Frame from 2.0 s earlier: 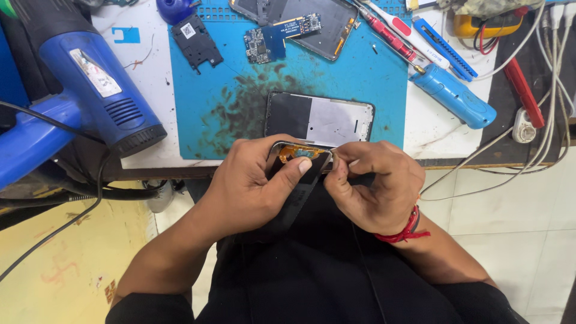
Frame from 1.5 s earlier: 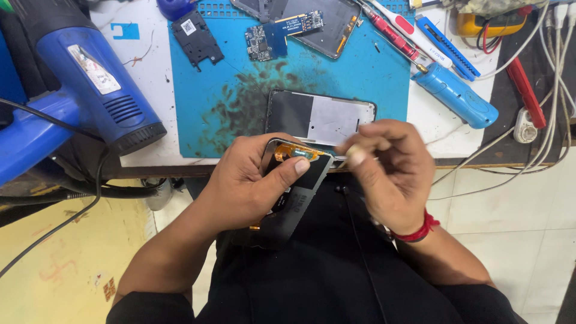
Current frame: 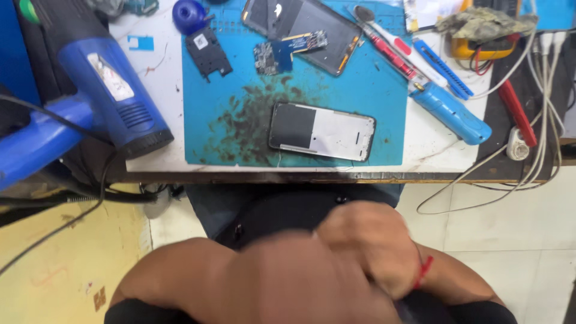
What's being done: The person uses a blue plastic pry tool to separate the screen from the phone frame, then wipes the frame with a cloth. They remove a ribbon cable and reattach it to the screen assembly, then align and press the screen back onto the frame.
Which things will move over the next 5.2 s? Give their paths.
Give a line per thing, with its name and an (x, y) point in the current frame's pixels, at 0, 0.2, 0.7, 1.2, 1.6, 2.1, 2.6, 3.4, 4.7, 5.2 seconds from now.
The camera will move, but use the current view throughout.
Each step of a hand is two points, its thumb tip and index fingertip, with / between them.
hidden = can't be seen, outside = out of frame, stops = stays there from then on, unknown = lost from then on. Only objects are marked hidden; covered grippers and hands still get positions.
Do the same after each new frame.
phone screen assembly with orange ribbon cable: hidden hidden (360, 184) (429, 244) (498, 174) (492, 185) (498, 159) (390, 135) (362, 141) (368, 143)
black phone frame with silver inner plate: (322, 132) (322, 132) (322, 132) (322, 132) (322, 132) (309, 125) (299, 116) (269, 130) (279, 144) (288, 149)
left hand: (376, 296)/(396, 279) (379, 304)/(408, 295) (293, 158)/(301, 155) (331, 182)/(334, 169) (295, 160)/(286, 100) (321, 167)/(291, 79) (323, 161)/(292, 70) (281, 192)/(264, 79) (291, 212)/(268, 92) (302, 215)/(279, 98)
right hand: (343, 286)/(335, 268) (363, 293)/(351, 274) (383, 210)/(381, 176) (383, 264)/(446, 190) (503, 202)/(507, 142) (495, 216)/(505, 149) (482, 191)/(521, 120) (366, 181)/(391, 106) (356, 189)/(368, 112) (356, 209)/(366, 114)

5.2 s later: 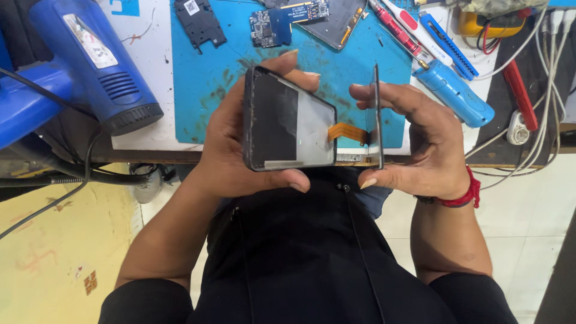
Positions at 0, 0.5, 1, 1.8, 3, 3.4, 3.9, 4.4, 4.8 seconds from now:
phone screen assembly with orange ribbon cable: (376, 117) (356, 114) (350, 106) (362, 112) (330, 105) (300, 110) (281, 111) (269, 109) (300, 102)
black phone frame with silver inner plate: (292, 121) (289, 130) (294, 132) (299, 124) (296, 110) (286, 110) (277, 113) (269, 112) (298, 104)
left hand: (304, 192)/(282, 65) (311, 197)/(277, 73) (314, 199)/(283, 78) (319, 195)/(290, 76) (319, 172)/(284, 65) (316, 169)/(289, 74) (296, 159)/(275, 66) (245, 86)/(261, 50) (249, 81)/(264, 63)
right hand: (360, 188)/(376, 85) (342, 172)/(359, 85) (342, 173)/(356, 84) (346, 178)/(362, 75) (333, 173)/(336, 75) (316, 168)/(320, 100) (287, 159)/(301, 104) (329, 150)/(358, 99) (356, 135)/(340, 122)

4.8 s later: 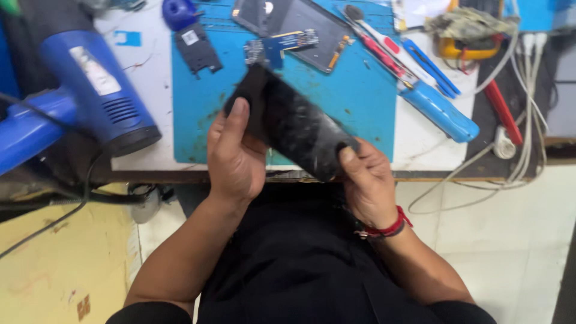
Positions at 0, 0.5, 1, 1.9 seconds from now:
phone screen assembly with orange ribbon cable: (292, 122) (303, 119) (312, 119) (312, 125)
black phone frame with silver inner plate: (291, 124) (301, 120) (310, 119) (312, 124)
left hand: (244, 104)/(258, 87) (263, 111)/(272, 91) (284, 121)/(287, 94) (261, 94)/(269, 84)
right hand: (347, 152)/(332, 140) (353, 141)/(337, 135) (356, 136)/(336, 127) (368, 147)/(363, 129)

